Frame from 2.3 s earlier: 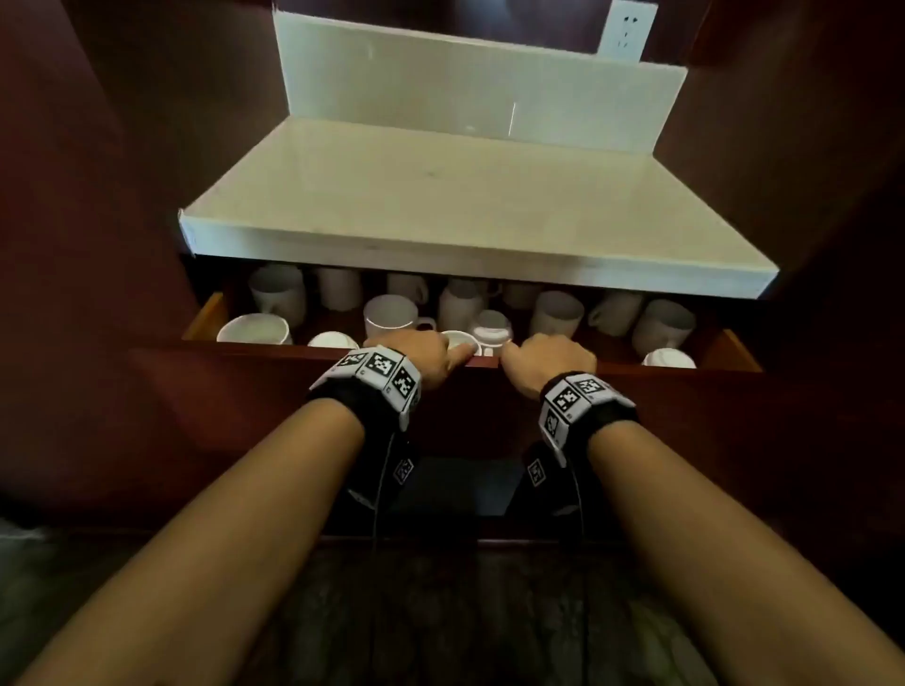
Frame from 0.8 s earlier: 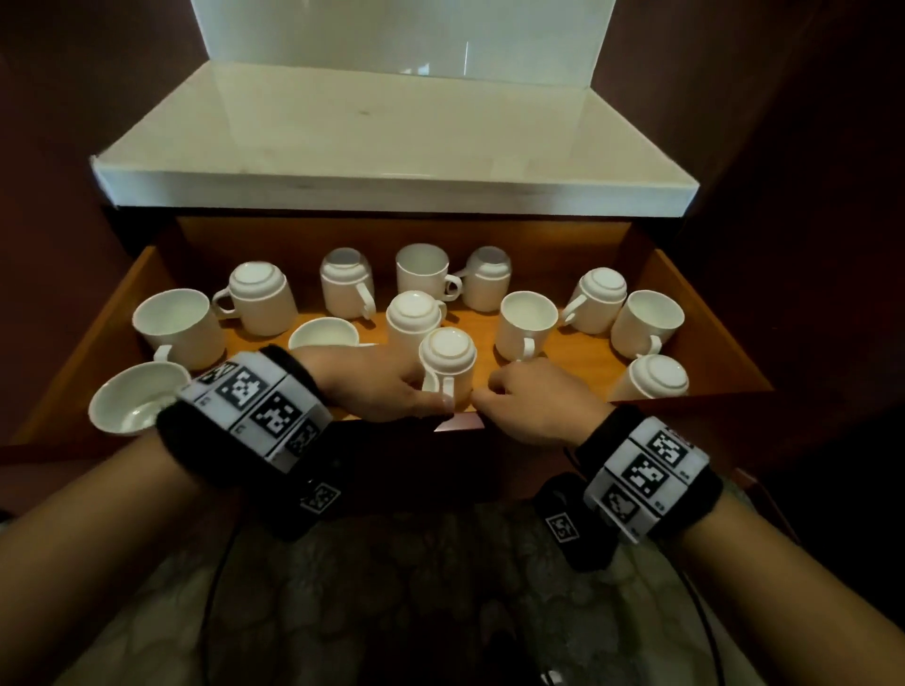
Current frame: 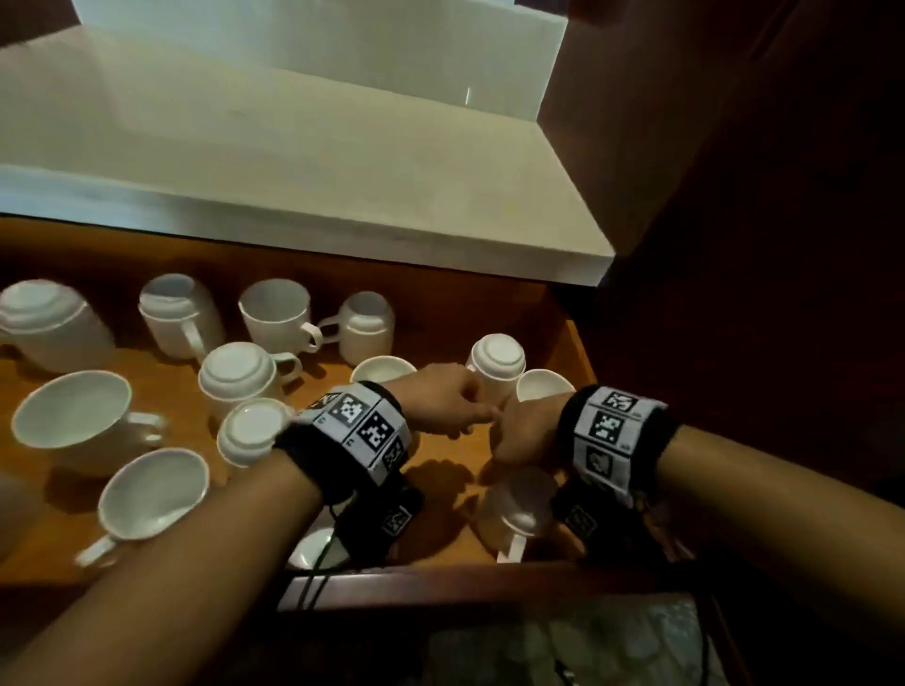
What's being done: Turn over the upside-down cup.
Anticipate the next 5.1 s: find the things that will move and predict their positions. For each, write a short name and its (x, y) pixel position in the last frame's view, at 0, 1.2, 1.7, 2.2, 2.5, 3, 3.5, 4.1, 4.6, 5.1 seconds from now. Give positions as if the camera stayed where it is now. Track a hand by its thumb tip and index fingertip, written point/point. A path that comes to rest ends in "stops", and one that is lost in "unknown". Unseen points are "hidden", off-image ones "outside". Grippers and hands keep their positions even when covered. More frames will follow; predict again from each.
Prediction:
white cup: (515, 512) (451, 446) (460, 457) stops
white cup: (496, 365) (496, 365) (487, 384) (476, 378) (451, 356) (416, 327) (433, 315) (440, 357) (434, 352) (427, 346)
white cup: (365, 327) (365, 327) (365, 327) (365, 327) (365, 327) (365, 327) (365, 327) (365, 327) (355, 331) (358, 290)
left hand: (502, 408)/(475, 423) (469, 386)/(452, 389) (420, 329)/(415, 336) (396, 330)/(391, 343) (402, 333)/(392, 345) (427, 355)/(394, 292) (426, 342)/(387, 258) (338, 307)/(317, 279) (299, 288)/(290, 271) (340, 306)/(330, 265)
right hand: (474, 477)/(499, 474) (458, 488)/(438, 393) (440, 372)/(451, 331) (465, 371)/(469, 356) (428, 375)/(442, 336) (423, 346)/(402, 308) (425, 332)/(426, 269) (427, 374)/(424, 324) (336, 342)/(356, 336) (346, 308)/(367, 265)

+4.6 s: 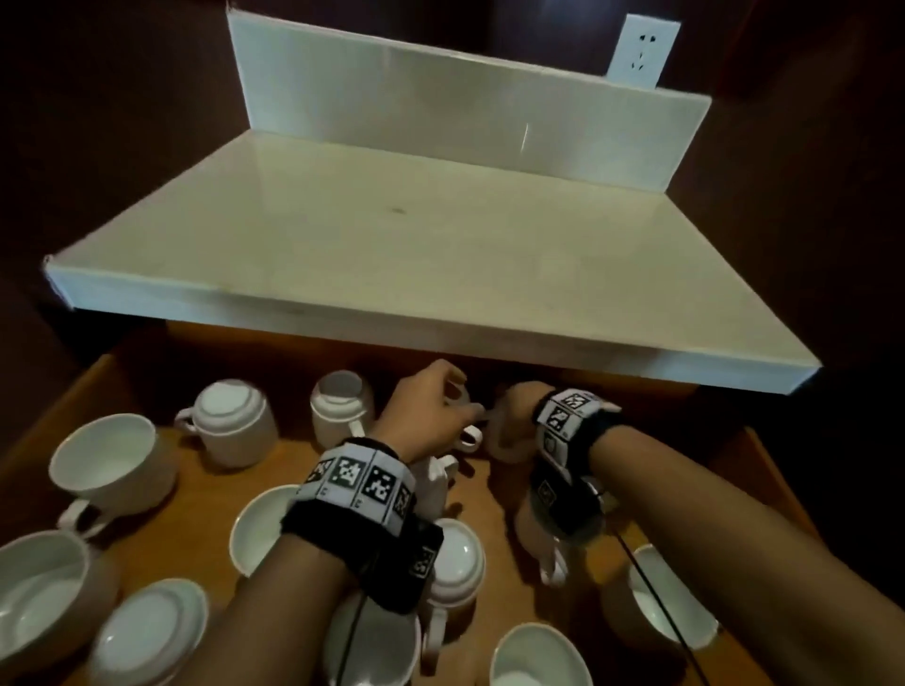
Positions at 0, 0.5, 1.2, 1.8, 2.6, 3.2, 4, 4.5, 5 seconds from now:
white cup: (506, 429) (541, 403) (538, 439) (526, 430) stops
white cup: (428, 484) (428, 484) (428, 484) (428, 484) (428, 484) (420, 440) (453, 455) (424, 466) (403, 474)
left hand: (481, 402)/(464, 378) (530, 425)/(505, 373) (548, 462)/(529, 401) (482, 449)/(450, 437) (462, 458)/(414, 392) (423, 443)/(412, 392) (465, 490)/(443, 400) (428, 504)/(409, 434) (406, 511)/(391, 431)
right hand: (494, 443)/(514, 438) (539, 430)/(545, 374) (583, 412)/(586, 391) (570, 430)/(569, 405) (553, 430)/(552, 402) (457, 422)/(464, 401) (436, 500)/(459, 405) (431, 511)/(462, 417) (454, 618)/(423, 537)

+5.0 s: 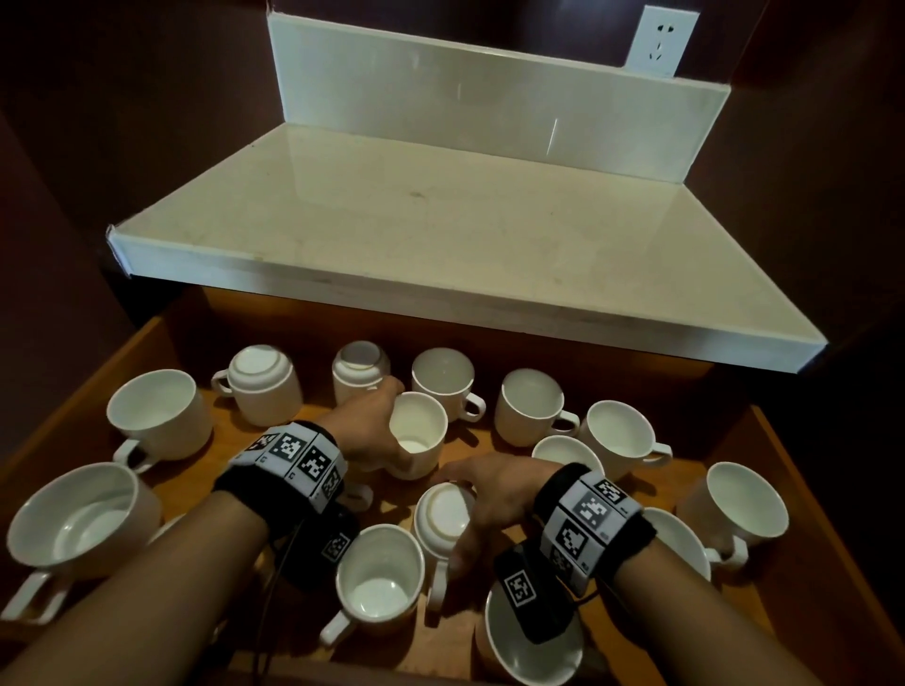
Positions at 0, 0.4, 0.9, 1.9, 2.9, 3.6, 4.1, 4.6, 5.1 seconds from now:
white cup: (448, 522) (471, 464) (466, 444) (470, 498) (458, 497) hidden hidden hidden hidden
white cup: (361, 371) (361, 371) (361, 371) (362, 377) (355, 375) (319, 345) (300, 347) (286, 387) (259, 387)
white cup: (263, 385) (263, 385) (263, 385) (263, 385) hidden hidden (245, 384) (256, 385) (238, 348)
left hand: (416, 464)/(405, 395) (444, 396)/(431, 348) (480, 451)/(476, 398) (363, 383)/(350, 351) (361, 391)/(361, 335) (314, 357)/(312, 313) (276, 378)/(292, 322) (252, 399)/(279, 346) (240, 359)/(237, 311)
right hand: (456, 555)/(431, 489) (481, 487)/(471, 425) (490, 488)/(480, 401) (471, 541)/(456, 448) (390, 402)/(400, 378) (362, 322)/(367, 342) (295, 338)/(363, 328) (302, 415)/(326, 354) (250, 393)/(312, 320)

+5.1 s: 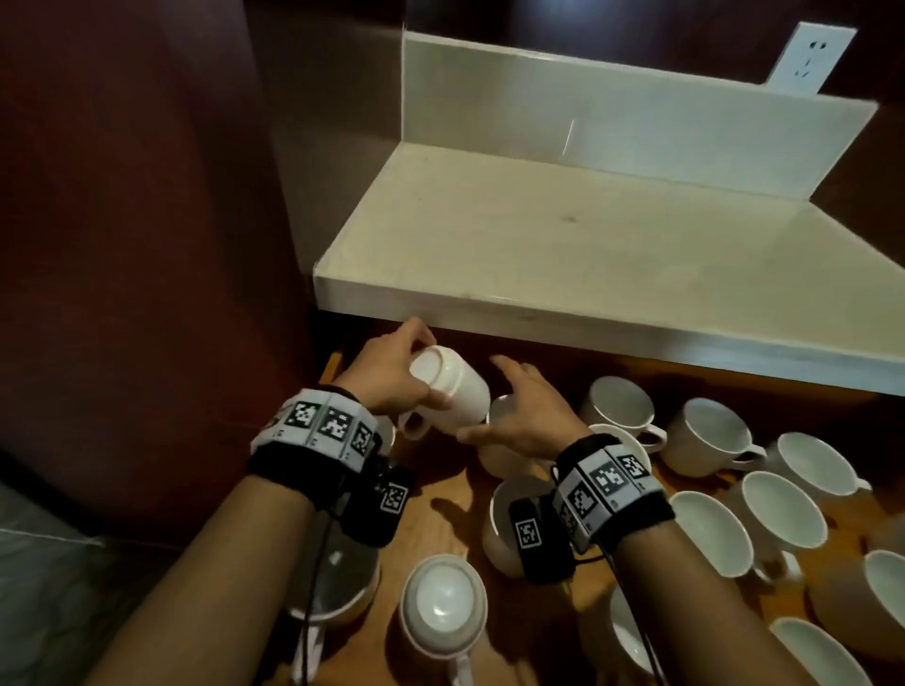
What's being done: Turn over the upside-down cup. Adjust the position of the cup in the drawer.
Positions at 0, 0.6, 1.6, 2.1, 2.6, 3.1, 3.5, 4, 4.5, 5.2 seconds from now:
white cup: (448, 389) (452, 376) (423, 417) (428, 426) (430, 416) stops
white cup: (444, 608) (444, 608) (444, 608) (434, 616) (444, 534) (466, 468) (429, 497) (431, 561) (441, 564) (441, 564)
left hand: (452, 401)/(434, 348) (419, 379)/(423, 347) (421, 374)/(410, 349) (450, 397)/(445, 382) (446, 407)/(445, 403) (498, 470)/(472, 414) (456, 527)/(435, 463) (424, 425)/(402, 392) (434, 434)/(413, 402) (797, 473)/(756, 447)
right hand: (459, 435)/(493, 354) (454, 386)/(483, 340) (396, 449)/(414, 366) (413, 651)/(391, 555) (448, 569)/(412, 493) (466, 493)/(472, 397) (434, 556)/(431, 439) (434, 609)/(409, 513) (421, 584)/(408, 461) (777, 485)/(765, 456)

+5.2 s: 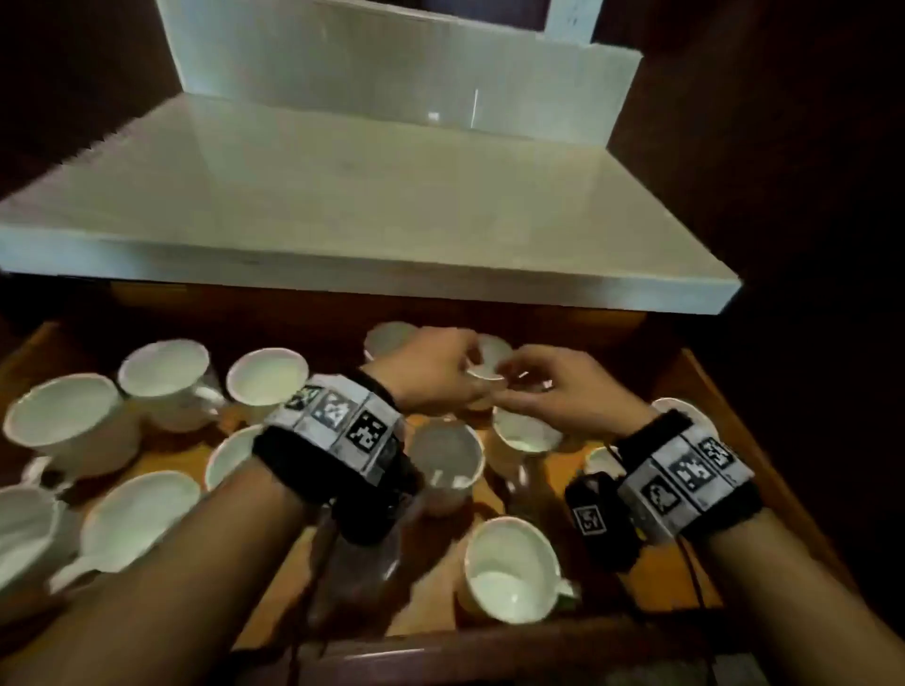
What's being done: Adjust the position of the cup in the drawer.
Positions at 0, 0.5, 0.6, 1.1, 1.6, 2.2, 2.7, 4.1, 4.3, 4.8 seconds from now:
white cup: (605, 470) (605, 470) (605, 470) (605, 470) (605, 470) (605, 470) (612, 500) (646, 535) stops
white cup: (683, 421) (648, 451) (646, 451) (679, 470) (716, 511) (737, 533) (750, 536) stops
left hand: (498, 383)/(481, 367) (660, 430)/(635, 416) (664, 439)/(634, 417) (691, 467)/(660, 435) (702, 485)/(693, 479) (718, 504)/(706, 495) (638, 523)/(609, 467) (650, 480)/(658, 478) stops
right hand: (490, 398)/(495, 375) (627, 432)/(619, 394) (642, 438)/(630, 394) (698, 494)/(654, 442) (750, 487)/(701, 429) (753, 517)/(695, 464) (699, 493)/(656, 443) (710, 533)/(694, 517) stops

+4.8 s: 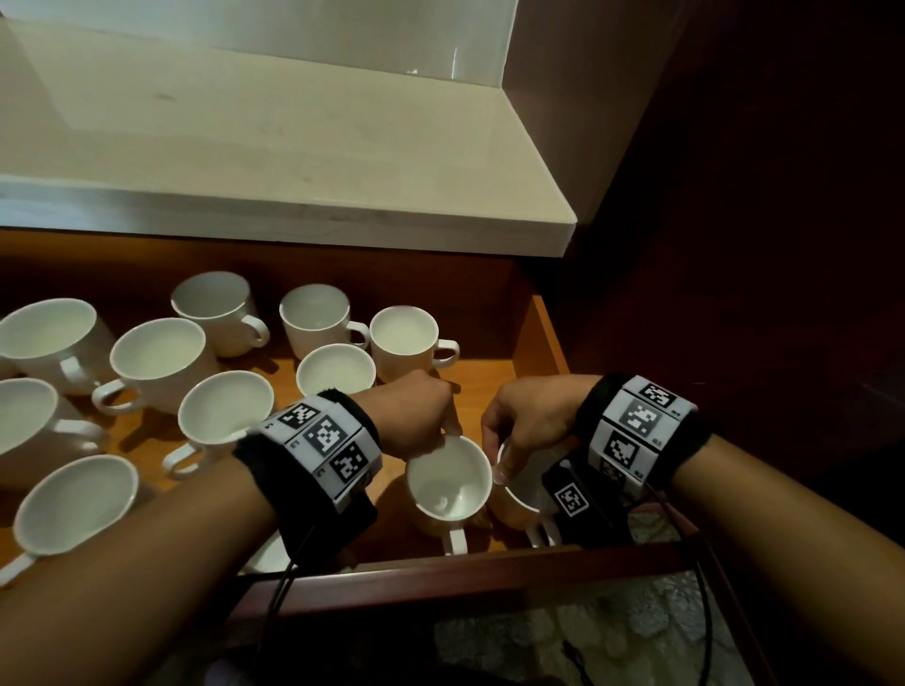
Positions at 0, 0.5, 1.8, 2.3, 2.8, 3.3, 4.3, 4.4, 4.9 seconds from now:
white cup: (226, 413) (226, 413) (226, 413) (226, 413) (226, 413) (228, 419) (244, 497) stops
white cup: (271, 552) (271, 552) (341, 493) (352, 490) (353, 493) (354, 500) stops
left hand: (446, 428)/(467, 422) (436, 415)/(440, 391) (363, 437)/(382, 433) (366, 438)/(384, 434) (366, 441)/(381, 440) (223, 400)/(247, 376) (242, 452)/(267, 444) (242, 451)/(269, 442) (224, 453)/(266, 406)
right hand: (491, 478)/(488, 466) (490, 461)/(478, 424) (377, 477)/(385, 470) (388, 481)/(393, 473) (388, 479)/(391, 464) (285, 456)/(297, 424) (280, 487)/(295, 481) (280, 486)/(295, 481) (272, 481)/(285, 447)

